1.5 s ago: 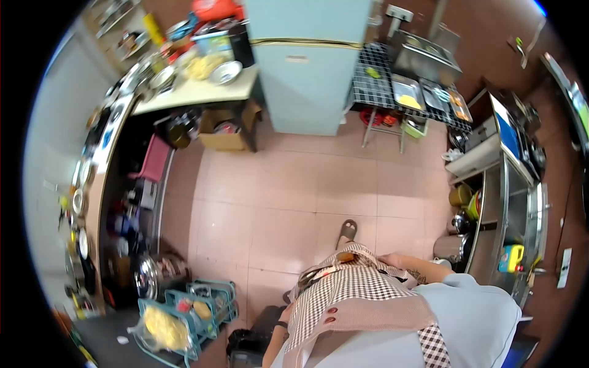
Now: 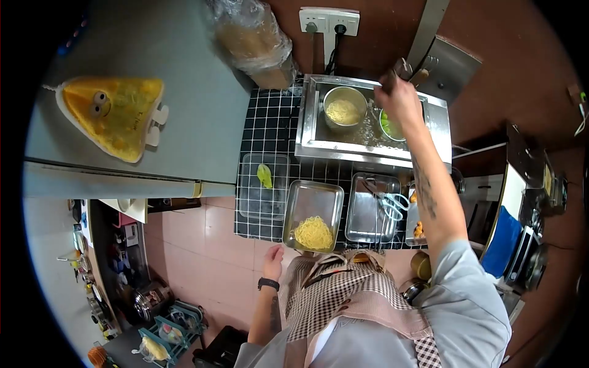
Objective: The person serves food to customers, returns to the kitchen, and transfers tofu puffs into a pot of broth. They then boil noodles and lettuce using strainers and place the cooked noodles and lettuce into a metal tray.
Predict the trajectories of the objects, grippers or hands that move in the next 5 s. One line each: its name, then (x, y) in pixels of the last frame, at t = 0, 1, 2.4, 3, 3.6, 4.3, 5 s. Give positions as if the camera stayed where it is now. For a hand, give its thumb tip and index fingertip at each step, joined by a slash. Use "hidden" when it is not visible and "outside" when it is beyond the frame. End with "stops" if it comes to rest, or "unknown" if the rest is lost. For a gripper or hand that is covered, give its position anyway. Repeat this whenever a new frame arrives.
wooden-handled metal strainer: (345, 108) (379, 94) (389, 89) (344, 107) (371, 67) (376, 95) (377, 88)
metal tray with noodles: (313, 216) (313, 216) (313, 215) (293, 219) (279, 216) (299, 217) (312, 211)
portion of yellow noodles: (342, 112) (362, 118) (381, 106) (334, 122) (363, 94) (370, 118) (377, 118)
left hand: (281, 248)/(281, 245) (269, 252)/(269, 249) (289, 229)/(284, 226) (270, 244)/(267, 244) (253, 250)/(252, 238) (267, 246)/(265, 233) (276, 238)/(276, 225)
right hand: (369, 89)/(376, 84) (425, 126)/(419, 127) (432, 150)/(427, 147) (361, 115)/(362, 117) (431, 145)/(422, 141) (403, 175)/(399, 170) (421, 163)/(415, 160)

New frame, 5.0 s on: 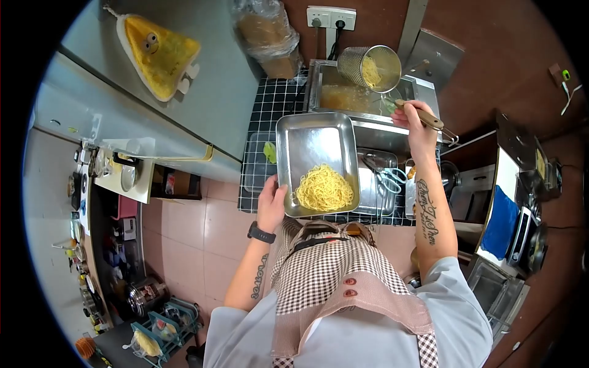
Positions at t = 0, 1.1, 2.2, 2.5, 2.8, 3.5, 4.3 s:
wooden-handled metal strainer: (371, 68) (343, 73) (319, 48) (351, 67) (346, 88) stops
metal tray with noodles: (318, 164) (321, 151) (326, 161) (311, 168) (303, 182) (311, 188) (315, 189)
portion of yellow noodles: (370, 72) (337, 65) (344, 126) (319, 142) (303, 160) (316, 172) (318, 172)
left hand: (283, 186)/(283, 176) (276, 162)/(282, 155) (272, 155)/(279, 154) (270, 181)/(274, 176) (275, 204)/(274, 195) (288, 199)/(285, 195) (287, 201)/(284, 199)
right hand: (408, 104)/(403, 104) (400, 136)/(401, 131) (397, 121)/(394, 122) (400, 71)/(397, 60) (354, 59)/(353, 55) (434, 122)/(429, 125) (408, 62)/(408, 60)

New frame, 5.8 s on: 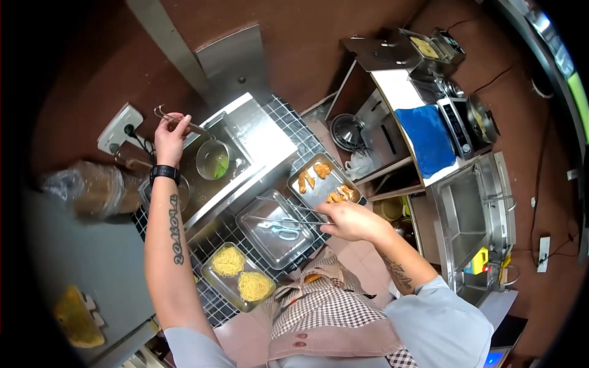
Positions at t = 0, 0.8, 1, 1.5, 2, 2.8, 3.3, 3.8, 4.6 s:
metal tray with noodles: (238, 277) (238, 277) (238, 277) (238, 277) (238, 277) (238, 277) (239, 275) (239, 311) (237, 323)
portion of yellow noodles: (227, 260) (227, 260) (227, 260) (227, 260) (227, 260) (227, 260) (226, 259) (221, 301) (215, 317)
large green lettuce leaf: (220, 166) (219, 168) (223, 165) (217, 162) (210, 160) (232, 283) (233, 283) (233, 311) (229, 322)
metal tongs: (299, 214) (224, 144) (215, 158) (234, 154) (238, 149) (243, 267) (267, 260) (268, 236) hidden
left hand: (188, 117)/(181, 113) (187, 134)/(161, 130) (189, 210)/(167, 199) (236, 324)/(234, 322) (237, 322)/(235, 321) (240, 325)/(238, 323) (233, 302)/(230, 301) (248, 339)/(247, 337) (254, 350)/(253, 347)
right hand: (325, 228)/(319, 209) (246, 132)/(253, 131) (223, 146)/(226, 141) (254, 141)/(258, 143) (263, 146)/(263, 143) (253, 259)/(250, 256) (290, 268)/(286, 259) (291, 229)/(287, 225) (343, 214)/(347, 221)

